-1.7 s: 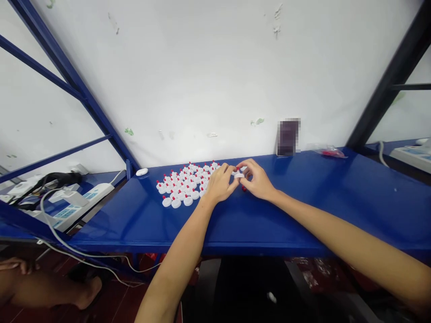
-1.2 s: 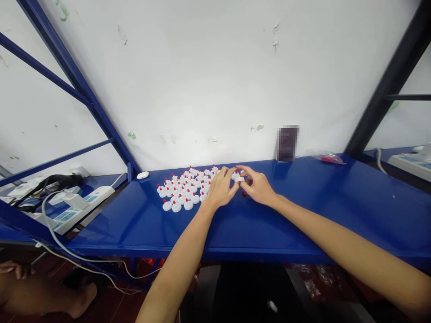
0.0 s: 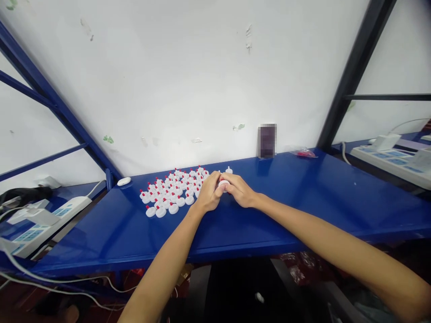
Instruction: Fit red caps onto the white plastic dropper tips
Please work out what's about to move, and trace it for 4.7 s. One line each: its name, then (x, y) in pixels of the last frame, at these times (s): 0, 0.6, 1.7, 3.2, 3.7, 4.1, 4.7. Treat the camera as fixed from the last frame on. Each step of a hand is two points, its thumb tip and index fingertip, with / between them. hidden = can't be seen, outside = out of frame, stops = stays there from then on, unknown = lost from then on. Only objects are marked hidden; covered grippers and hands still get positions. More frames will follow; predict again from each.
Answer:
white plastic dropper tip: hidden (219, 175) (219, 175) hidden (224, 180) (223, 181) (223, 184)
small red cap: (228, 192) (228, 192) (228, 192) hidden hidden (224, 174) (223, 176)
left hand: (226, 183)/(221, 186) (222, 181)/(218, 190) (212, 180)/(216, 180) (223, 189)/(228, 186) (222, 186)/(227, 181) (221, 187)/(226, 182) (217, 188)/(223, 188)
right hand: (223, 183)/(225, 189) (222, 183)/(219, 192) (235, 176)/(231, 174) (231, 186)/(227, 187) (230, 183)/(228, 184) (225, 175)/(222, 175) (226, 178)/(224, 179)

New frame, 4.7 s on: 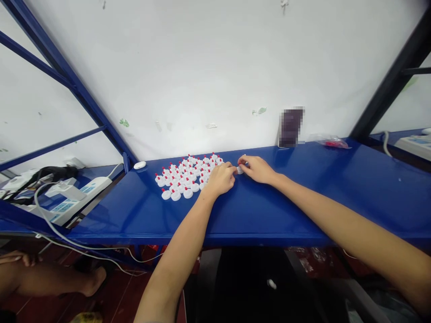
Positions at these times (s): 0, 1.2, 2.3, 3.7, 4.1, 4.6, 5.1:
white plastic dropper tip: (239, 170) (241, 171) (239, 169) (244, 173) (247, 176) (247, 182) (243, 176)
small red cap: (240, 162) (241, 163) (234, 163) hidden hidden (244, 176) hidden
left hand: (231, 175)/(237, 175) (239, 173)/(241, 161) (240, 169)/(236, 168) (248, 171)/(241, 176) (251, 175)/(243, 179) (254, 182)/(246, 184) (242, 179)/(249, 168)
right hand: (241, 165)/(239, 166) (240, 165)/(243, 172) (252, 180)/(257, 182) (251, 159)/(249, 161) (251, 159)/(249, 161) (252, 155)/(251, 161) (250, 159)/(248, 158)

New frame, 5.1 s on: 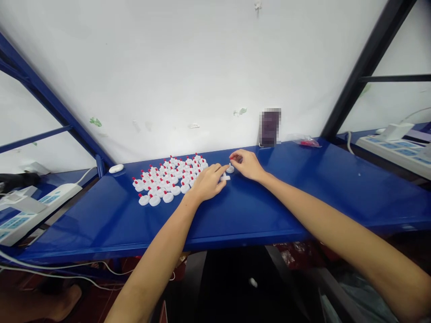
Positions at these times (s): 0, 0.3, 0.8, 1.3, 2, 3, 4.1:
white plastic dropper tip: (230, 169) (230, 169) (229, 170) (226, 172) (219, 168) (223, 169) (225, 174)
small red cap: (231, 159) (230, 161) (229, 165) (227, 166) (219, 163) (222, 164) (226, 167)
left hand: (224, 181)/(231, 170) (221, 178)/(228, 170) (223, 179)/(228, 172) (221, 177)/(223, 171) (221, 170)/(218, 161) (223, 170)/(219, 159) (257, 289)/(256, 282)
right hand: (232, 161)/(229, 160) (231, 162)/(229, 161) (229, 165)/(229, 165) (227, 167)/(226, 165) (222, 173)/(217, 162) (227, 172)/(219, 162) (225, 177)/(223, 164)

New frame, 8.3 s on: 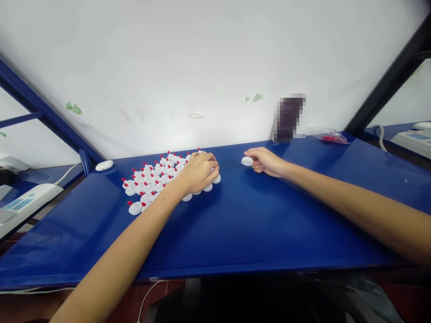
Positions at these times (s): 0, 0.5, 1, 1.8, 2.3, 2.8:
white plastic dropper tip: (247, 161) (245, 162) (237, 161) (232, 172) stops
small red cap: (244, 162) (243, 161) (243, 159) (237, 168) stops
left hand: (220, 168)/(217, 175) (225, 170)/(226, 172) (222, 165)/(226, 160) (236, 179)/(237, 171) (235, 177)/(236, 163) (235, 175)/(240, 161)
right hand: (242, 154)/(255, 157) (241, 154)/(252, 158) (243, 158)/(245, 162) (237, 164)/(241, 173) (235, 166)/(239, 175) (236, 162)/(239, 176)

